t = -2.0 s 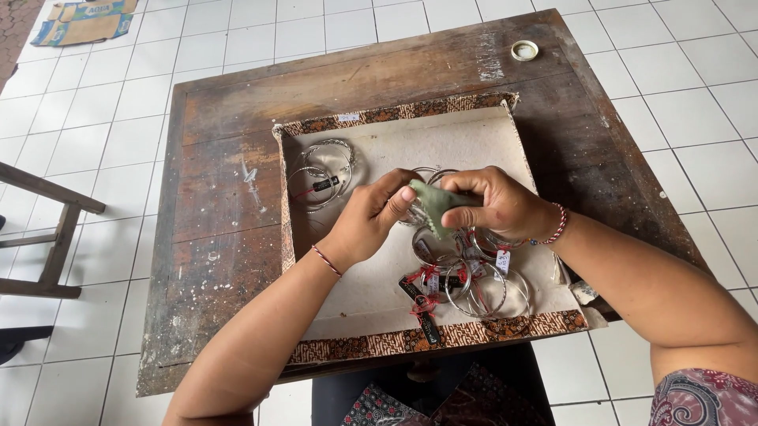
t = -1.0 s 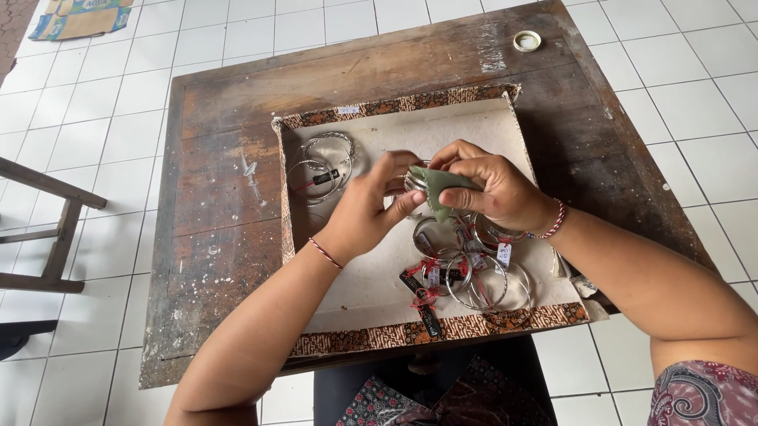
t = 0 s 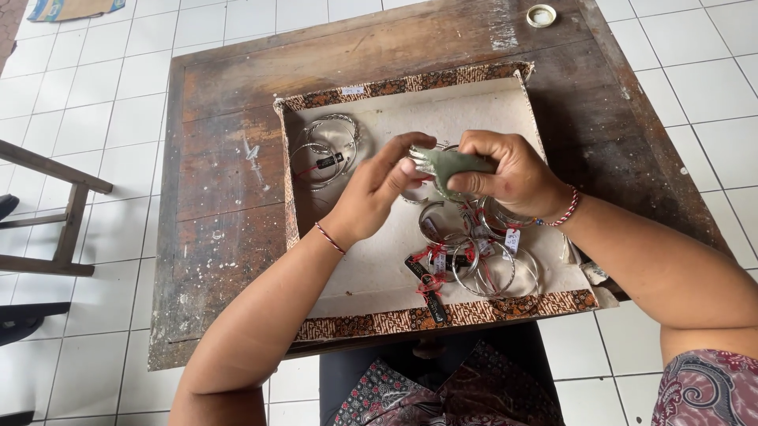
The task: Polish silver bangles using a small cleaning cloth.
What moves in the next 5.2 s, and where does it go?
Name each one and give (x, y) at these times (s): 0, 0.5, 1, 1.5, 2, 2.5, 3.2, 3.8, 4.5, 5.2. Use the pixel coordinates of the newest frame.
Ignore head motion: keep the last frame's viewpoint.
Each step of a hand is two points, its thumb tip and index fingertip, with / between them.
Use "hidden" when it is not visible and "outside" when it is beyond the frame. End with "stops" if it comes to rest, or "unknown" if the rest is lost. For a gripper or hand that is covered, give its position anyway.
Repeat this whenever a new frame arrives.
small green polishing cloth: (449, 167) (452, 168) (450, 177) (453, 174) (444, 159) (440, 178) (448, 196) (447, 202) (462, 194) (446, 206)
left hand: (413, 159)/(430, 137) (425, 167)/(435, 141) (434, 183)/(436, 153) (422, 170)/(424, 154) (418, 170)/(419, 150) (413, 164)/(419, 151) (437, 191)/(428, 166) (429, 180)/(426, 188) (407, 164)/(420, 186) (427, 181)/(425, 193)
right hand: (455, 174)/(467, 179) (450, 180)/(464, 180) (444, 190)/(461, 184) (447, 191)/(448, 168) (461, 157)/(453, 158) (475, 157)/(454, 158) (446, 187)/(450, 190) (446, 194)/(457, 202) (464, 182)/(465, 196) (445, 201)/(459, 211)

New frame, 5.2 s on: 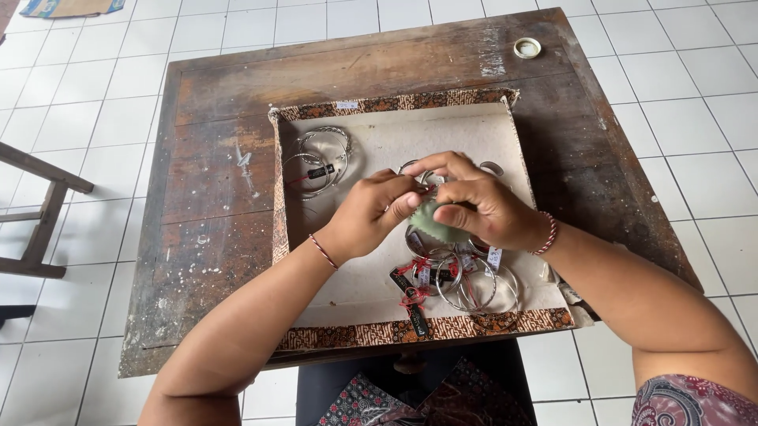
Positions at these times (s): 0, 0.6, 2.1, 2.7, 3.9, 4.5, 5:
small green polishing cloth: (435, 220) (444, 208) (432, 212) (433, 216) (429, 218) (431, 209) (435, 207)
bunch of silver bangles: (426, 189) (419, 190) (416, 195) (412, 197) (412, 198) (409, 197) (412, 192)
left hand: (417, 195)/(415, 207) (404, 178)/(407, 205) (400, 179)/(416, 172) (412, 190)/(423, 171) (418, 195)/(429, 171) (404, 188)/(420, 169) (409, 188)/(423, 166)
right hand: (434, 215)/(447, 226) (445, 205)/(453, 208) (435, 202)/(435, 207) (432, 205)/(443, 211) (432, 207)/(453, 215) (429, 213)/(440, 216) (427, 213)/(437, 211)

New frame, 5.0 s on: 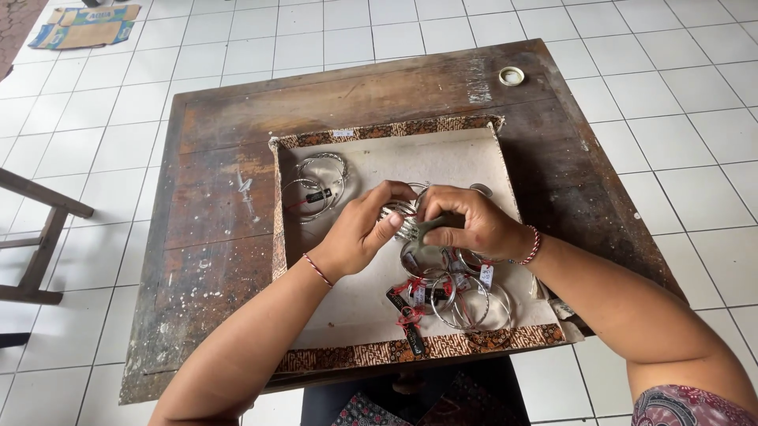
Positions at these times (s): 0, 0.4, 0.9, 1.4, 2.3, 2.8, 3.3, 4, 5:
small green polishing cloth: (428, 228) (423, 232) (426, 226) (432, 225) (417, 209) (420, 199) (419, 214) (421, 226) (422, 225)
left hand: (402, 212)/(415, 191) (401, 209)/(412, 190) (396, 208)/(410, 193) (407, 213)/(416, 195) (393, 201)/(408, 198) (385, 194)/(399, 190) (389, 192)/(402, 191) (385, 198)/(394, 202) (403, 211)/(405, 214)
right hand: (419, 235)/(429, 233) (424, 227)/(423, 233) (425, 228)/(423, 232) (420, 237)/(425, 210) (435, 205)/(426, 209) (450, 196)/(438, 199) (424, 223)/(420, 205) (426, 227)/(423, 229) (423, 225)/(425, 231)

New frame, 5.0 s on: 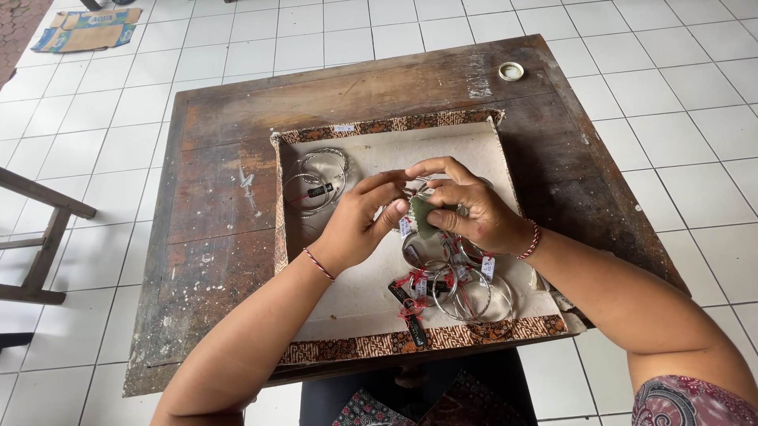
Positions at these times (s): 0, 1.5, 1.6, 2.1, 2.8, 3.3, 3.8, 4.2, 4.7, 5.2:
small green polishing cloth: (424, 217) (424, 192) (425, 192) (422, 216) (429, 214) (427, 210) (431, 208) (428, 212) (427, 213) (436, 205)
bunch of silver bangles: (413, 198) (419, 211) (419, 212) (411, 198) (409, 197) (404, 196) (407, 196) (406, 197) (404, 197) (412, 199)
left hand: (405, 202)/(407, 205) (395, 192)/(393, 200) (394, 191)/(393, 201) (407, 207)/(404, 215) (406, 202)/(411, 192) (399, 197)/(405, 190) (399, 194)/(400, 196) (401, 194)/(407, 189) stops
right hand: (426, 215)/(427, 223) (452, 174)/(449, 154) (451, 174)/(448, 154) (426, 214)/(425, 217) (428, 207)/(435, 213) (424, 197)/(426, 209) (431, 196)/(429, 210) (428, 200)/(432, 216) (427, 196)/(439, 218) (439, 187)/(451, 213)

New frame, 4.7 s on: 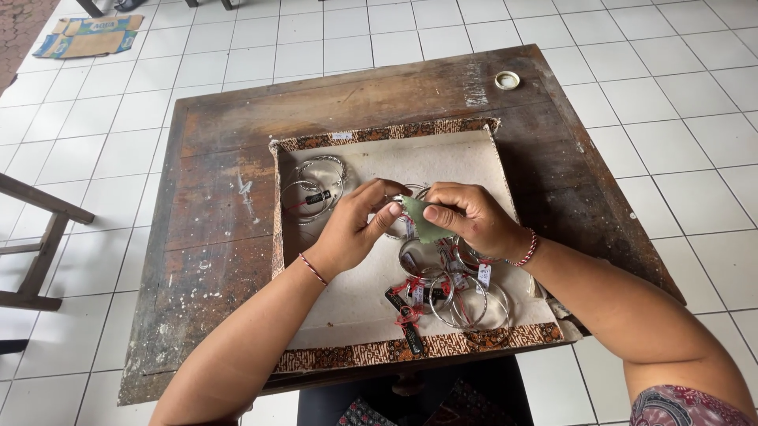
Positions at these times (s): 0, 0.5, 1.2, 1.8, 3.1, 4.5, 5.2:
small green polishing cloth: (425, 221) (434, 214) (431, 220) (432, 218) (435, 225) (430, 231) (429, 239)
left hand: (400, 199)/(406, 195) (396, 201)/(408, 197) (396, 198)/(408, 201) (401, 207)/(408, 212) (397, 212)/(401, 217) (404, 218)/(401, 229) (409, 217)/(403, 230)
right hand: (425, 205)/(437, 226) (437, 196)/(449, 221) (430, 206)/(440, 226) (425, 205)/(437, 224) (425, 213)/(427, 222) (431, 206)/(440, 222) (429, 213)/(444, 228)

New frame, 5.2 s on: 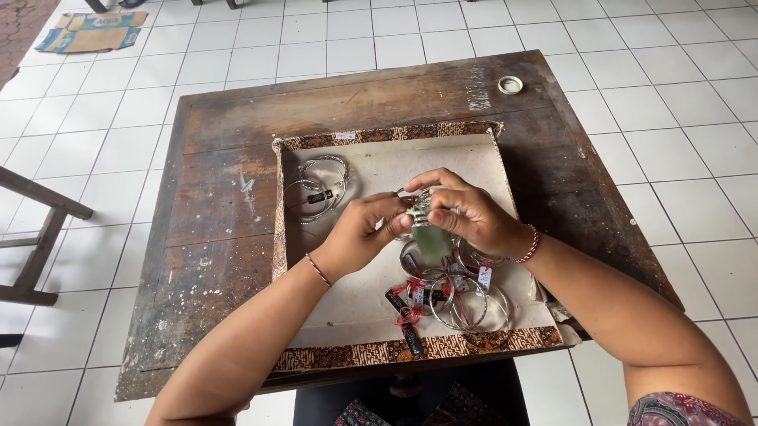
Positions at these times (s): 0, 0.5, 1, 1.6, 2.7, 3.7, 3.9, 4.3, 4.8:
small green polishing cloth: (430, 239) (433, 246) (435, 249) (435, 237) (427, 239) (435, 205) (424, 213) (417, 229) (415, 228)
bunch of silver bangles: (418, 211) (416, 209) (416, 213) (418, 215) (416, 218) (420, 228) (415, 225) (403, 213) (398, 215)
left hand: (410, 217)/(404, 230) (415, 224)/(408, 235) (416, 226)/(404, 238) (404, 215)/(396, 239) (396, 210)/(391, 238) (403, 214)/(398, 229) (402, 211)/(399, 224) (410, 222)/(404, 227) (412, 220)/(407, 214)
right hand: (430, 213)/(445, 228) (423, 225)/(438, 236) (424, 227)/(439, 241) (436, 217)/(445, 233) (438, 219)/(445, 229) (463, 200)/(446, 206) (434, 214)/(428, 212) (417, 237)/(419, 226) (419, 230)/(434, 236)

